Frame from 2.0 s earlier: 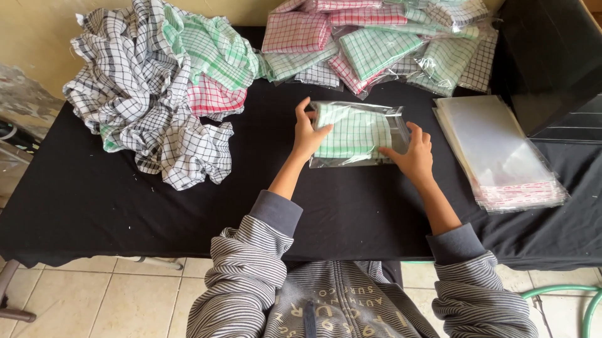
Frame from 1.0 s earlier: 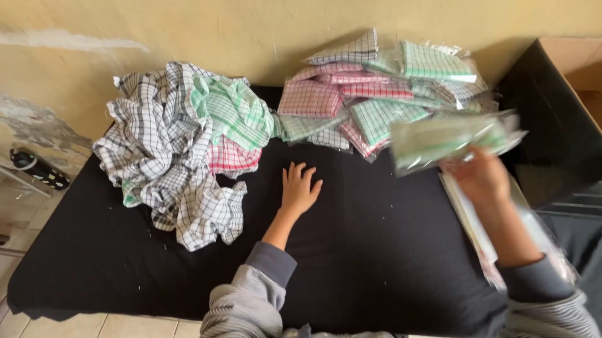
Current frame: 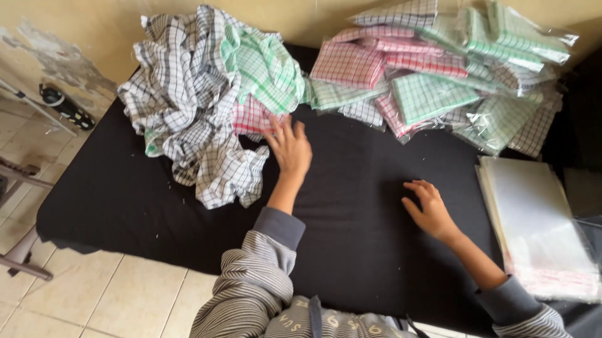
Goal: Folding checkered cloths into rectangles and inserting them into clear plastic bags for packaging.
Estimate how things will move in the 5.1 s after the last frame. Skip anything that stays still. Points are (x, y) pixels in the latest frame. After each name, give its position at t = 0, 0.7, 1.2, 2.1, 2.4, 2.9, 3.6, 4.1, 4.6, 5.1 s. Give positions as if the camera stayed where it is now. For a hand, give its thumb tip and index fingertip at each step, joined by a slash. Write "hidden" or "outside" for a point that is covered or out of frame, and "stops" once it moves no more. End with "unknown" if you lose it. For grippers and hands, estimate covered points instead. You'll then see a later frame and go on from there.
black and white checkered cloth: (229, 173) (300, 170) (387, 181) (375, 181) (343, 166) (364, 165) (394, 167) (403, 173) (388, 164) (378, 162)
left hand: (303, 135)/(301, 124) (363, 177)/(375, 165) (409, 218)/(408, 217) (323, 134)/(321, 131) (287, 122)/(274, 126) (391, 229)/(367, 204) (331, 176)/(339, 146) (304, 126)/(305, 119) (295, 128)/(302, 134) (307, 124)/(303, 126)
right hand: (404, 200)/(404, 184) (387, 192)/(382, 185) (441, 183)/(450, 173) (409, 204)/(414, 197) (398, 196)/(407, 183) (448, 179)/(463, 180) (488, 198)/(482, 184) (539, 202)/(545, 198) (471, 174)/(492, 168) (468, 184)/(476, 177)

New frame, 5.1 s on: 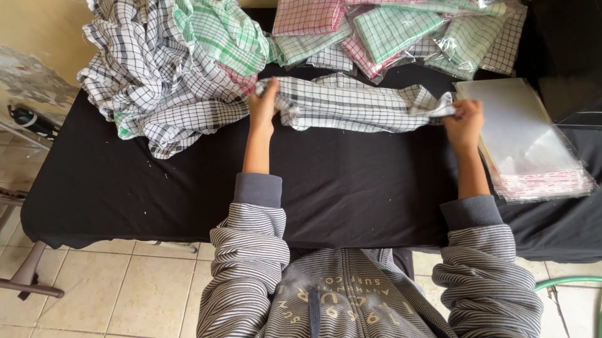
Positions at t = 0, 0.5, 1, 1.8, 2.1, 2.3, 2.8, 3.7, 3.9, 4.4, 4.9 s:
black and white checkered cloth: (356, 105) (401, 51) (366, 124) (359, 133) (360, 140) (358, 148) (356, 133) (353, 130) (357, 136) (361, 141) (360, 158)
left hand: (278, 76)/(276, 82) (261, 0)/outside (261, 132)/(263, 127) (265, 191)/(266, 186) (257, 198)/(252, 192) (245, 215)/(240, 211) (262, 119)/(249, 123) (294, 143)/(293, 124) (290, 126)/(291, 128) (289, 97)/(286, 100) (302, 150)/(316, 116)
right hand: (448, 114)/(454, 105) (575, 18)/(545, 3) (476, 148)/(476, 159) (465, 201)/(456, 196) (450, 214)/(461, 204) (477, 238)/(469, 227) (468, 134)/(463, 126) (422, 150)/(425, 129) (441, 132)/(440, 125) (442, 103)/(445, 97) (422, 160)/(412, 134)

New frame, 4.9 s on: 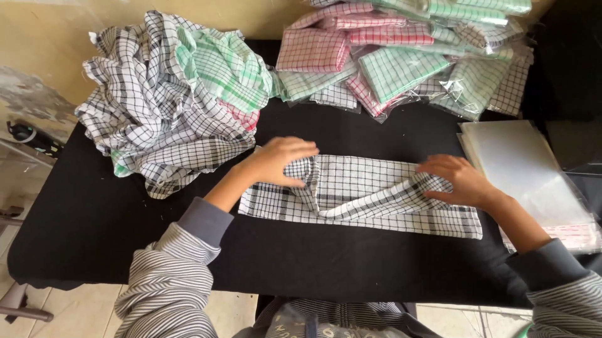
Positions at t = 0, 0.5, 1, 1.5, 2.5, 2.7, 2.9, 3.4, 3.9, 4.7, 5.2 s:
black and white checkered cloth: (362, 193) (364, 162) (360, 182) (361, 188) (359, 185) (362, 186) (360, 183) (361, 186) (394, 188) (400, 189) (400, 187)
left hand: (303, 186)/(319, 151) (298, 99)/(289, 99) (261, 147)/(253, 146) (267, 196)/(256, 191) (287, 162)/(265, 146) (274, 163)/(246, 154) (263, 154)/(250, 154) (285, 144)/(271, 136) (375, 167)/(370, 144) (357, 222)/(362, 170) (358, 221)/(351, 162)
right hand: (425, 197)/(415, 170) (475, 114)/(476, 110) (487, 170)/(473, 162) (464, 234)/(449, 215) (435, 170)/(449, 152) (397, 187)/(404, 168) (419, 179)/(429, 162) (351, 177)/(341, 166) (390, 143)/(377, 155) (347, 178)/(351, 157) (366, 168)/(380, 149)

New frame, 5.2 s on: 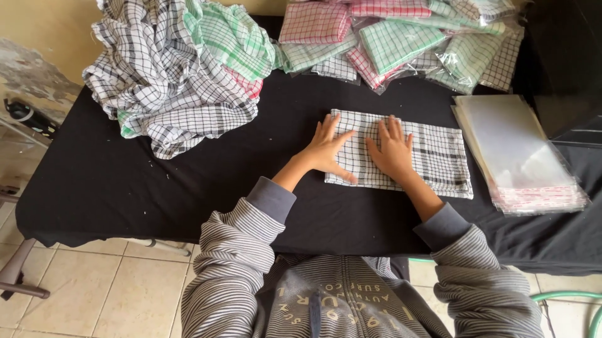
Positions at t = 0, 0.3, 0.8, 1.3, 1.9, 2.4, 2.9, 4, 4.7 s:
black and white checkered cloth: (398, 154) (401, 155) (389, 153) (395, 148) (398, 155) (400, 153) (388, 152) (382, 153) (383, 156)
left hand: (358, 184)/(352, 132) (355, 146)/(341, 126) (347, 138)/(340, 108) (376, 159)/(384, 133) (380, 185)/(386, 153) (382, 183)/(368, 133) (366, 142)/(366, 116) (387, 183)/(371, 138) (385, 187)/(370, 137)
right hand: (366, 137)/(380, 120) (370, 125)/(375, 110) (369, 113)/(365, 114) (413, 120)/(378, 117) (392, 137)/(398, 116) (387, 137)/(399, 120) (377, 122)/(373, 116) (377, 148)/(379, 123) (494, 147)/(503, 157)

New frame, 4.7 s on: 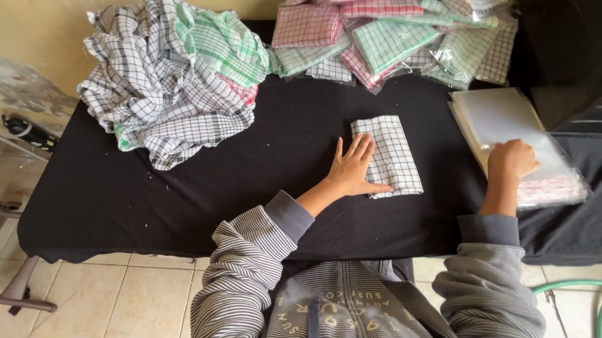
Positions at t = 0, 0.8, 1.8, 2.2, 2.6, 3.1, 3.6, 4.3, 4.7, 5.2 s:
clear plastic bag: (515, 143) (506, 111) (333, 120) (326, 117) (340, 123) (354, 123) (327, 113) (316, 110) stops
left hand: (391, 190)/(373, 140) (392, 190)/(374, 141) (341, 119)/(339, 110) (335, 117)/(336, 106) (340, 126)/(348, 116) (345, 130)/(348, 118) (328, 118)/(323, 107) (322, 113)/(315, 101) stops
right hand: (499, 142)/(509, 152) (520, 119)/(524, 124) (400, 126)/(389, 134) (392, 134)/(376, 132) (390, 146)/(383, 120) (382, 145)/(385, 119) (393, 135)/(412, 124) (385, 145)/(398, 144) (386, 138)/(387, 133) (391, 136)/(393, 123)

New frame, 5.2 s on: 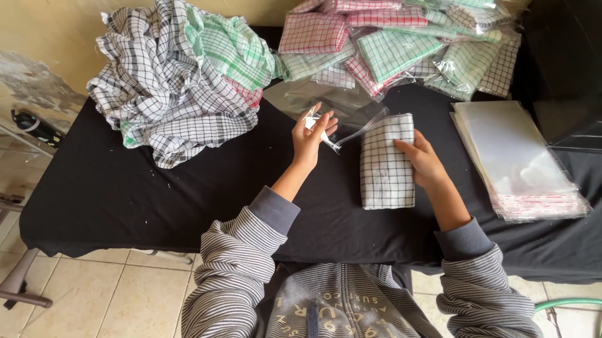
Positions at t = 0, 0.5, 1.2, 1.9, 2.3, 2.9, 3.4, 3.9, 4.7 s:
black and white checkered cloth: (388, 162) (397, 160) (384, 157) (377, 165) (377, 169) (373, 151) (349, 124) (361, 123) (355, 141)
clear plastic bag: (325, 109) (319, 107) (330, 107) (350, 107) (364, 114) (359, 124) (331, 110) (342, 118) (347, 141)
left hand: (326, 115)/(319, 103) (327, 116)/(320, 103) (353, 132)/(348, 112) (361, 143)/(354, 108) (366, 152)/(364, 127) (359, 131)/(350, 119) (335, 115)/(323, 105) (342, 127)/(329, 122) (384, 150)/(376, 164)
right hand: (395, 140)/(397, 128) (412, 139)/(408, 121) (400, 138)/(398, 121) (388, 136)/(382, 134) (380, 137)/(380, 144) (381, 151)/(380, 137) (391, 136)/(357, 152) (394, 137)/(404, 138) (390, 143)/(400, 144)

